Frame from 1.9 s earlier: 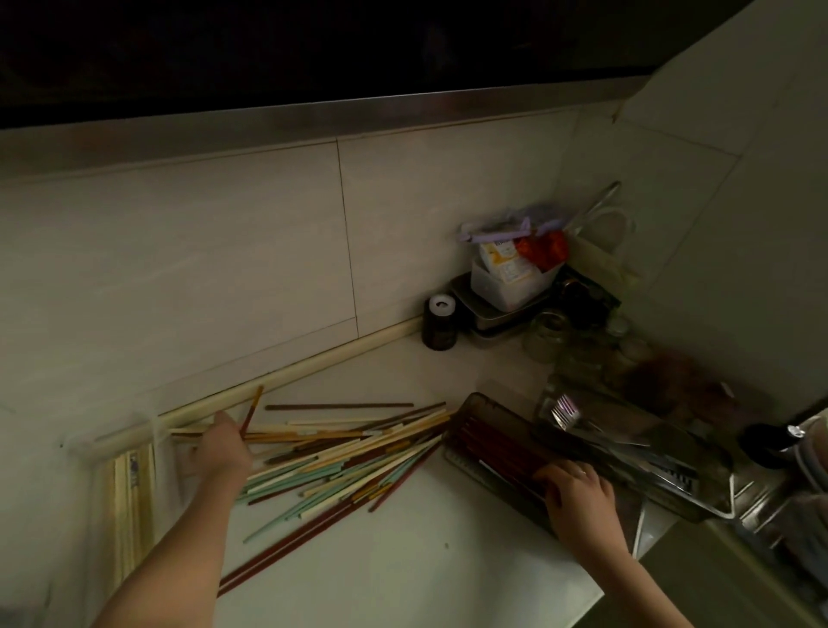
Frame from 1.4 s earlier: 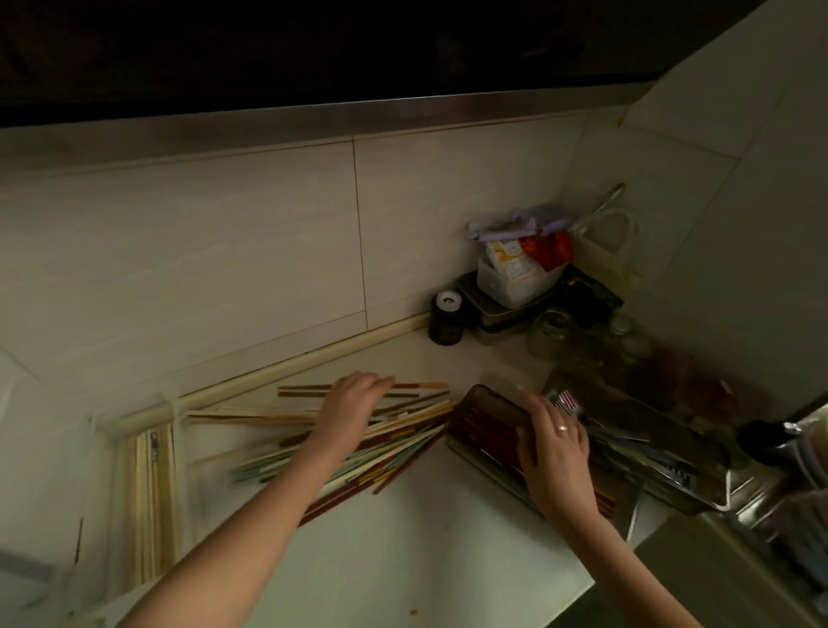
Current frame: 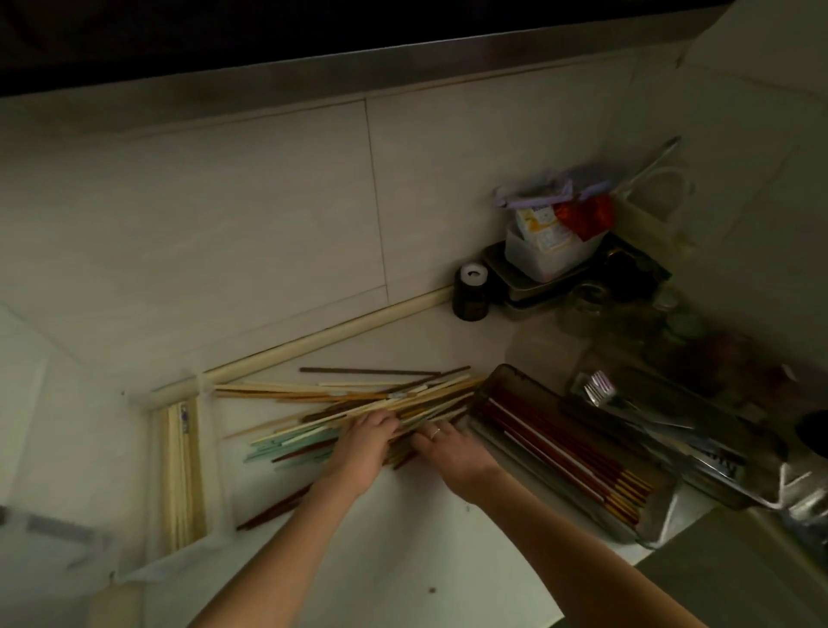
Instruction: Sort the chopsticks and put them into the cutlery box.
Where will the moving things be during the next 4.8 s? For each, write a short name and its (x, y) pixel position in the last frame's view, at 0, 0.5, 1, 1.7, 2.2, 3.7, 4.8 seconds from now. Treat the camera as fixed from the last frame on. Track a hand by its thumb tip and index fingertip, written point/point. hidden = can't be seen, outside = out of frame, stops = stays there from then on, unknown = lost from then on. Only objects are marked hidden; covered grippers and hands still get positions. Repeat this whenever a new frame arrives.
red chopstick with gold end: (323, 482) (382, 405) (516, 414) (576, 459) hidden hidden hidden
red chopstick with gold end: (318, 493) (318, 493) (318, 493) (342, 506) (326, 489) hidden hidden
left hand: (387, 436)/(401, 416) (383, 407)/(404, 397) (427, 384)/(443, 383) (396, 482)/(394, 475) (376, 448)/(375, 437) (431, 401)/(435, 392) (399, 405)/(404, 385)
right hand: (437, 456)/(407, 426) (393, 408)/(368, 395) (459, 394)/(452, 386) (544, 452)/(515, 431) (532, 458)/(506, 436) (629, 476)/(622, 460) (582, 464)/(569, 447)

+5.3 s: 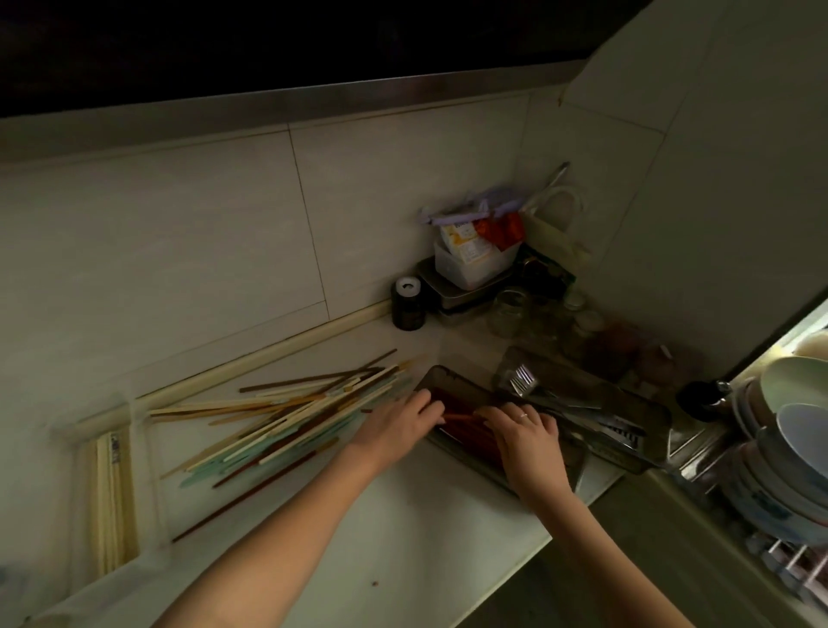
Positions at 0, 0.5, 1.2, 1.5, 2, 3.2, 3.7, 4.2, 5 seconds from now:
red chopstick with gold end: (420, 414) (487, 435) hidden hidden hidden hidden hidden hidden hidden
red chopstick with gold end: (256, 489) (256, 489) (257, 496) (272, 480) (428, 423) hidden hidden hidden hidden
red chopstick with gold end: (282, 445) (282, 445) (282, 445) (282, 445) (282, 445) (284, 443) (305, 409) (417, 414) hidden
left hand: (429, 437)/(428, 422) (335, 442)/(330, 436) (287, 465)/(287, 452) (292, 470)/(309, 443) (430, 435)/(433, 423) (328, 411)/(329, 386) (338, 390)/(346, 380) (436, 441)/(443, 428) (315, 412)/(325, 395)
right hand: (490, 430)/(476, 404) (542, 468)/(513, 419) (529, 461)/(507, 435) (516, 458)/(494, 423) (484, 437)/(468, 414) (525, 463)/(507, 444) (523, 460)/(500, 436) (479, 436)/(465, 410) (520, 451)/(511, 434)

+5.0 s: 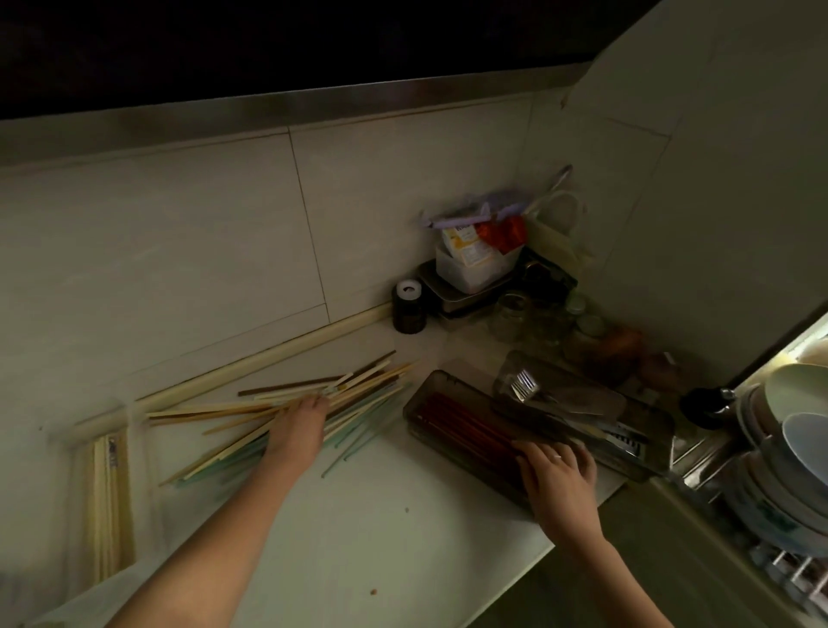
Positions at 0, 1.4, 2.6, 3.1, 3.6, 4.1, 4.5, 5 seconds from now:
mint green chopstick: hidden hidden hidden hidden hidden hidden (331, 424) (427, 398)
left hand: (315, 416)/(326, 399) (318, 440)/(311, 405) (286, 438)/(312, 397) (314, 485)/(331, 462) (358, 471)/(346, 455) (352, 458)/(347, 441) (320, 434)/(326, 420) (360, 419)/(358, 389)
right hand: (522, 459)/(513, 440) (351, 444)/(351, 399) (384, 442)/(373, 409) (370, 452)/(360, 433) (371, 451)/(362, 433) (386, 457)/(371, 434) (383, 435)/(362, 412) (436, 399)/(428, 395)

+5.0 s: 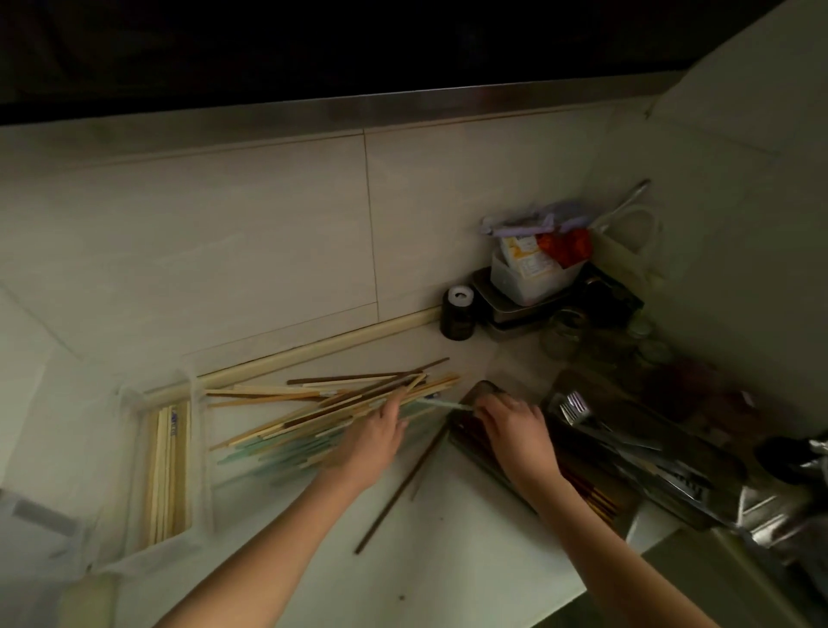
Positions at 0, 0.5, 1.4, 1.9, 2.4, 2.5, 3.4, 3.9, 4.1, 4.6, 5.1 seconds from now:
mint green chopstick: (472, 409) (540, 463) (533, 462) (533, 462) hidden hidden hidden hidden hidden hidden hidden
mint green chopstick: hidden (383, 451) (524, 433) (539, 459) hidden hidden hidden hidden hidden hidden hidden
mint green chopstick: hidden (428, 464) (428, 464) (419, 460) (384, 442) (399, 431) (537, 458) hidden hidden hidden hidden
mint green chopstick: hidden hidden hidden hidden hidden hidden hidden (368, 441) (372, 433) (493, 424) (537, 461)
left hand: (402, 421)/(402, 391) (393, 455)/(386, 441) (421, 437)/(413, 413) (415, 468)/(412, 451) (387, 434)/(389, 446) (399, 426)/(399, 444) (390, 433)/(393, 417) (378, 445)/(380, 428) (368, 461)/(371, 438) (484, 437)/(487, 424) (401, 420)/(414, 411)
right hand: (480, 412)/(472, 406) (546, 476)/(528, 434) (553, 459)/(529, 412) (551, 478)/(533, 423) (468, 439)/(453, 403) (458, 436)/(440, 402) (529, 449)/(528, 433) (525, 452)/(522, 439) (525, 449)/(518, 435) (518, 427)/(505, 407) (575, 465)/(573, 433)

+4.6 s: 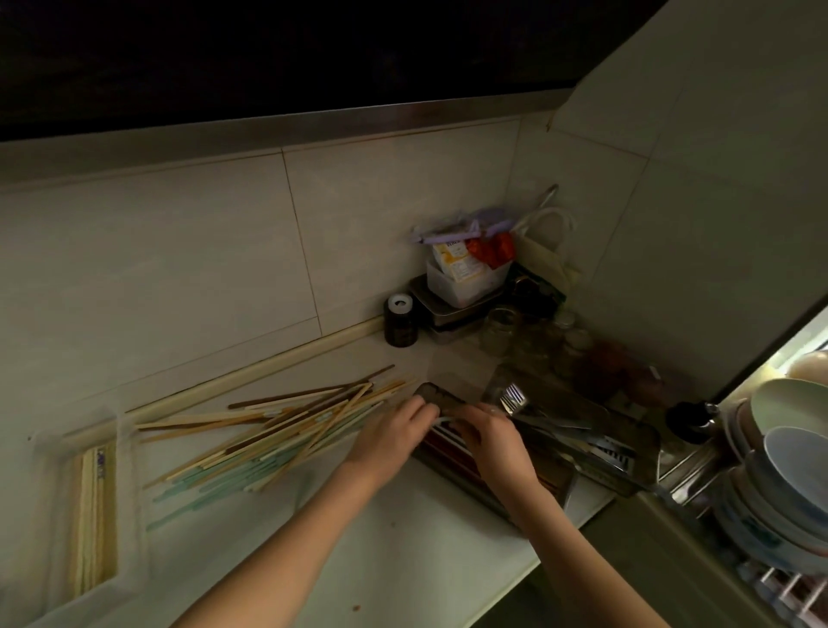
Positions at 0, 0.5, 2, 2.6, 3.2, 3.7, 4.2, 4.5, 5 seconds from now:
mint green chopstick: (433, 422) (479, 453) hidden hidden hidden hidden hidden hidden hidden
mint green chopstick: hidden hidden (316, 431) (439, 437) (474, 447) hidden hidden hidden hidden
mint green chopstick: hidden hidden hidden hidden (290, 457) (326, 432) (421, 422) (477, 418) (477, 423)
left hand: (426, 436)/(428, 423) (348, 431)/(361, 420) (327, 444)/(344, 411) (402, 442)/(415, 424) (307, 461)/(308, 461) (353, 429)/(366, 409) (437, 423)/(431, 420) (409, 418)/(417, 406) (417, 420)/(422, 410)
right hand: (456, 422)/(443, 405) (512, 452)/(510, 422) (473, 440)/(464, 417) (493, 453)/(474, 425) (486, 455)/(478, 433) (453, 449)/(443, 426) (454, 427)/(446, 426) (502, 421)/(497, 414) (511, 425)/(507, 420)

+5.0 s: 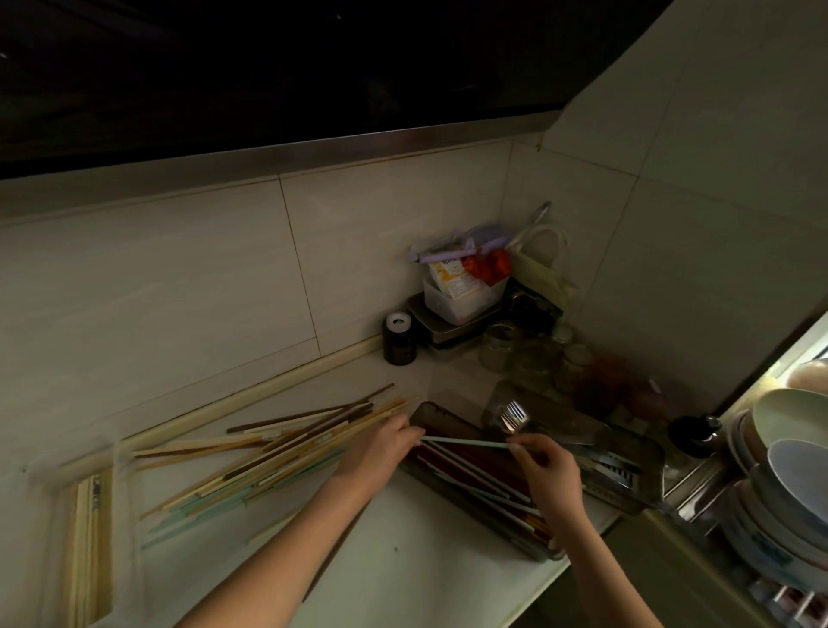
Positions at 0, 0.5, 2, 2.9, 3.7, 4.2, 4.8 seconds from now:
mint green chopstick: (479, 443) (488, 458) hidden hidden hidden hidden hidden
mint green chopstick: hidden hidden (307, 474) (425, 452) (479, 451) (479, 478) (469, 477)
left hand: (418, 441)/(423, 430) (383, 441)/(386, 421) (311, 469)/(317, 451) (390, 504)/(416, 452) (393, 456)/(391, 450) (331, 482)/(334, 471) (318, 469)/(323, 455)
right hand: (513, 444)/(508, 439) (512, 469)/(508, 459) (474, 471)/(466, 458) (472, 462)/(460, 443) (522, 460)/(516, 456) (512, 479)/(497, 470) (504, 483)/(491, 473)

